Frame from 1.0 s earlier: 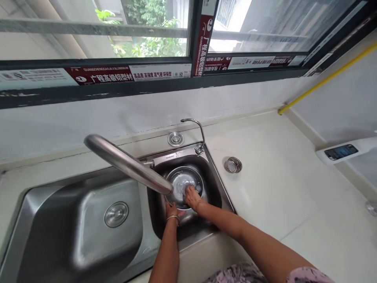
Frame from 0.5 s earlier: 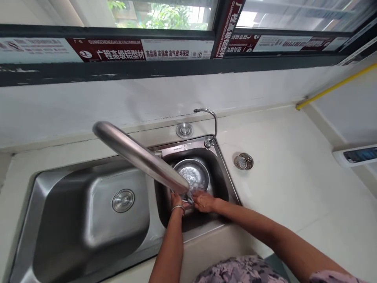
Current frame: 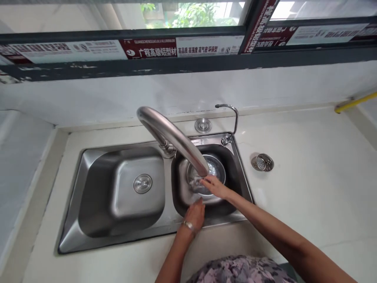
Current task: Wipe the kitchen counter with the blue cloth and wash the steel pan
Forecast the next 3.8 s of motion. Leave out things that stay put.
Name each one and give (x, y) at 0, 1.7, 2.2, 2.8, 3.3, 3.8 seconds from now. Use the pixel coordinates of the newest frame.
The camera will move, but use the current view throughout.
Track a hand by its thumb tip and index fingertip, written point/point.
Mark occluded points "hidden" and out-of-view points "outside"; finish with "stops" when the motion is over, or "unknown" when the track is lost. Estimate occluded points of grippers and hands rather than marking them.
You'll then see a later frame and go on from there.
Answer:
round steel pan: (207, 175) (202, 177) (199, 179) (199, 183) (204, 173) (202, 181)
blue-grey cloth: (197, 184) hidden (197, 182) (204, 192) (228, 175) (200, 155)
left hand: (202, 206)/(204, 200) (193, 201)/(199, 188) (192, 197)/(196, 199) (195, 200)/(200, 200) (205, 179)/(205, 180) (188, 181)/(190, 183)

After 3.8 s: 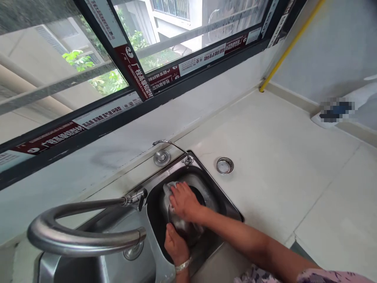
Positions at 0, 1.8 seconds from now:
round steel pan: (186, 214) (166, 214)
blue-grey cloth: (170, 191) (197, 186)
left hand: (169, 225)/(177, 221) (167, 221)/(166, 222)
right hand: (171, 199)/(169, 193) (199, 189)/(196, 185)

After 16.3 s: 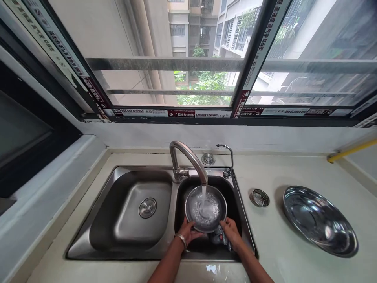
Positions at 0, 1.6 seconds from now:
blue-grey cloth: (221, 237) (199, 220)
right hand: (219, 220)/(220, 224) (199, 228)/(197, 226)

